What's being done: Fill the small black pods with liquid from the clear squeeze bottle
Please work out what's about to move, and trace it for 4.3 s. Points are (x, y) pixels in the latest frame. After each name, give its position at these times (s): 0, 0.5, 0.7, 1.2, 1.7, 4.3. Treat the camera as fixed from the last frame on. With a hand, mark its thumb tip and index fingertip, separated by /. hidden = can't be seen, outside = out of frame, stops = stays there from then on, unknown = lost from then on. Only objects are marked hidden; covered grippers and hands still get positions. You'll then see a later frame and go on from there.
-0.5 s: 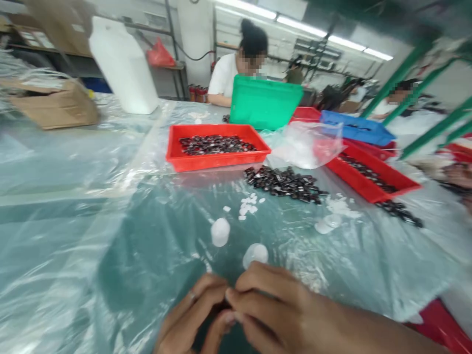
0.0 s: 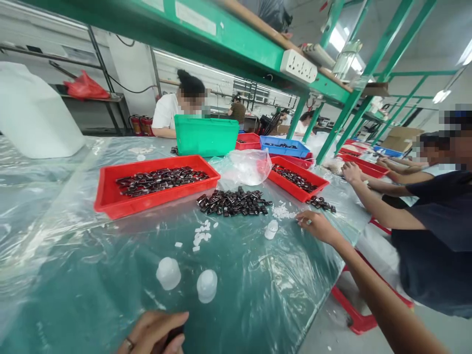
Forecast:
small black pod: (168, 347) (172, 345) (146, 342) (129, 344) (122, 347) outside
small white insert: hidden (178, 333) (154, 329) (141, 327) (134, 328) hidden
right hand: (295, 216)/(296, 213) (284, 217)/(284, 215) (180, 283)/(167, 298) (148, 321)/(125, 343) (147, 335)/(126, 338) outside

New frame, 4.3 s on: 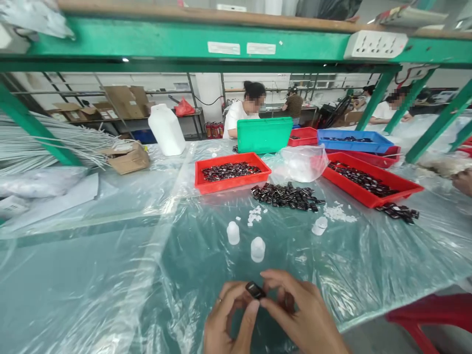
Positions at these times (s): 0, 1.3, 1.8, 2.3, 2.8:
small black pod: (255, 290) (224, 243) (226, 247) (228, 249) (230, 250)
clear squeeze bottle: (257, 250) (244, 240) (250, 241) (254, 242) (257, 244)
left hand: (256, 299)/(259, 291) (218, 249)/(225, 238) (218, 253)/(225, 241) (220, 254)/(228, 243) (221, 254)/(229, 243)
right hand: (260, 299)/(254, 281) (248, 244)/(240, 233) (254, 246)/(243, 233) unknown

